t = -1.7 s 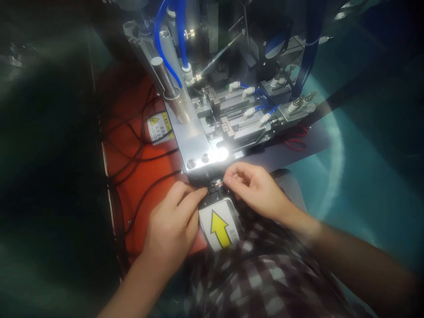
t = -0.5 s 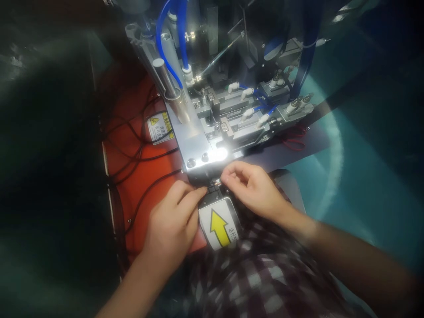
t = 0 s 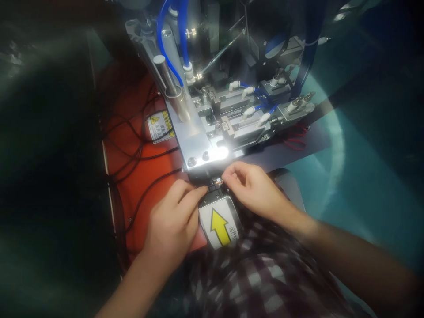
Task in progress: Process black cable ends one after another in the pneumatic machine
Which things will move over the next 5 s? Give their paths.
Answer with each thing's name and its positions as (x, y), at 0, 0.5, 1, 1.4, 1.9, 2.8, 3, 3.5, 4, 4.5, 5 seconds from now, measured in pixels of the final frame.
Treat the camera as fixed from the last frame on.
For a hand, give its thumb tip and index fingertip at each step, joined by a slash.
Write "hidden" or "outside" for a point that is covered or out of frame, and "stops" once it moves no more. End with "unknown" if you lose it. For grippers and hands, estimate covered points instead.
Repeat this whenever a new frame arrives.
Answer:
thin black cable: (210, 186) (209, 187) (210, 187) (211, 186) (209, 187) (206, 188) (204, 189) (188, 197) (179, 204) stops
left hand: (195, 198)/(208, 190) (195, 198)/(208, 190) (196, 197)/(208, 191) (195, 198)/(208, 190) (193, 196)/(204, 191) (188, 199)/(200, 192) (186, 199)/(198, 192) (177, 211)/(178, 200) (151, 224)/(164, 213) (145, 220)/(169, 207) (146, 220)/(168, 209)
right hand: (225, 176)/(224, 184) (219, 179)/(218, 187) (221, 175)/(224, 182) (226, 175)/(224, 180) (224, 177)/(225, 186) (223, 175)/(226, 185) (221, 177)/(226, 184) (222, 177)/(226, 185) (223, 177)/(225, 185) (222, 177)/(225, 185) (240, 189)/(220, 186)

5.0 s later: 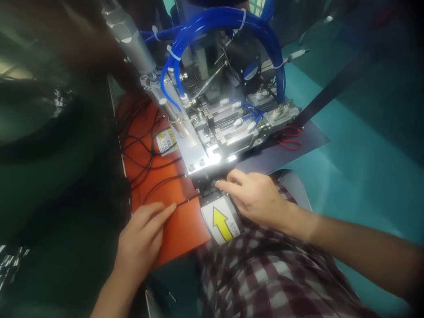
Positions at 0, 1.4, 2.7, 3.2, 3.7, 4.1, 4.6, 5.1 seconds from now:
thin black cable: (184, 202) (183, 202) (183, 202) (182, 207) (180, 208) (172, 185) stops
left hand: (159, 219)/(176, 208) (160, 218)/(173, 207) (158, 219)/(172, 207) (167, 229)/(177, 205) (161, 228)/(174, 204) (158, 202)/(168, 184) (156, 205)/(166, 185) (160, 202)/(169, 185)
right hand: (236, 187)/(219, 186) (224, 176)/(224, 182) (232, 179)/(231, 186) (262, 212)/(265, 219) (260, 217)/(264, 222) (256, 223)/(260, 227) unknown

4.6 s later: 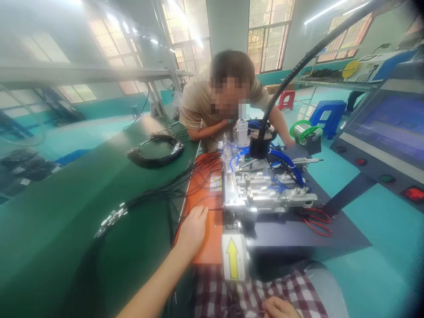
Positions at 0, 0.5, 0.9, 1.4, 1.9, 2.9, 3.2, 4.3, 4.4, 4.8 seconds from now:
thin black cable: (213, 209) (214, 209) (214, 210) (214, 211) (216, 214) (200, 218) (200, 218) (200, 218) (200, 218) hidden
thin black cable: hidden hidden hidden hidden hidden (184, 309) (187, 308) (179, 307) (195, 295) (219, 289)
left hand: (199, 218)/(208, 210) (202, 218)/(210, 210) (204, 217)/(211, 210) (212, 220)/(212, 212) (206, 223)/(213, 215) (168, 248)/(179, 245) (168, 250)/(177, 248) (160, 279)/(181, 274) (175, 293)/(196, 287) (204, 280)/(217, 277)

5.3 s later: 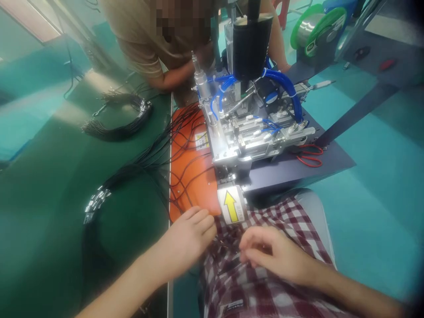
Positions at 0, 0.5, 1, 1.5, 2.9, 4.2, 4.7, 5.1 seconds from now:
thin black cable: (220, 238) (219, 205) (233, 204) (234, 193) (228, 185) (233, 191) (231, 194) (234, 197)
left hand: (207, 232)/(208, 240) (213, 210)/(220, 210) (236, 210)/(241, 202) (236, 191)/(233, 197) (228, 184)/(230, 188) (237, 193)/(234, 193) (232, 187)/(229, 196) (233, 189)/(232, 190)
right hand: (248, 251)/(241, 251) (246, 246)/(242, 244) (241, 202)/(240, 207) (243, 193)/(243, 200) (244, 188)/(233, 180) (235, 192)/(238, 200) (235, 192)/(239, 200) (241, 196)/(244, 203)

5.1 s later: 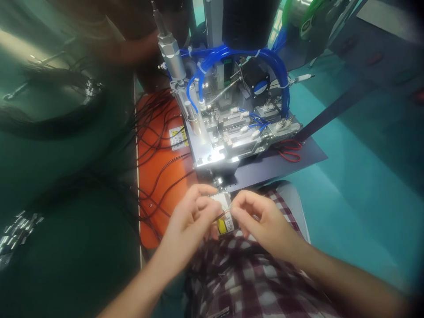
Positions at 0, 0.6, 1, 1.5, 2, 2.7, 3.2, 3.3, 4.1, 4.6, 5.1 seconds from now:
left hand: (223, 204)/(221, 203) (226, 210)/(227, 215) (228, 211)/(228, 218) (229, 213)/(229, 219) (233, 219)/(232, 225) (229, 210)/(225, 219) (227, 211)/(226, 219) (228, 211)/(225, 218) (228, 207)/(225, 211) stops
right hand: (232, 210)/(237, 219) (241, 211)/(230, 203) (238, 205)/(232, 203) (231, 207)/(232, 211) (232, 213)/(233, 217) (235, 202)/(231, 203) (234, 210)/(231, 215) (235, 211)/(231, 215) (238, 202)/(238, 205) (224, 208)/(232, 213) (227, 210)/(232, 216)

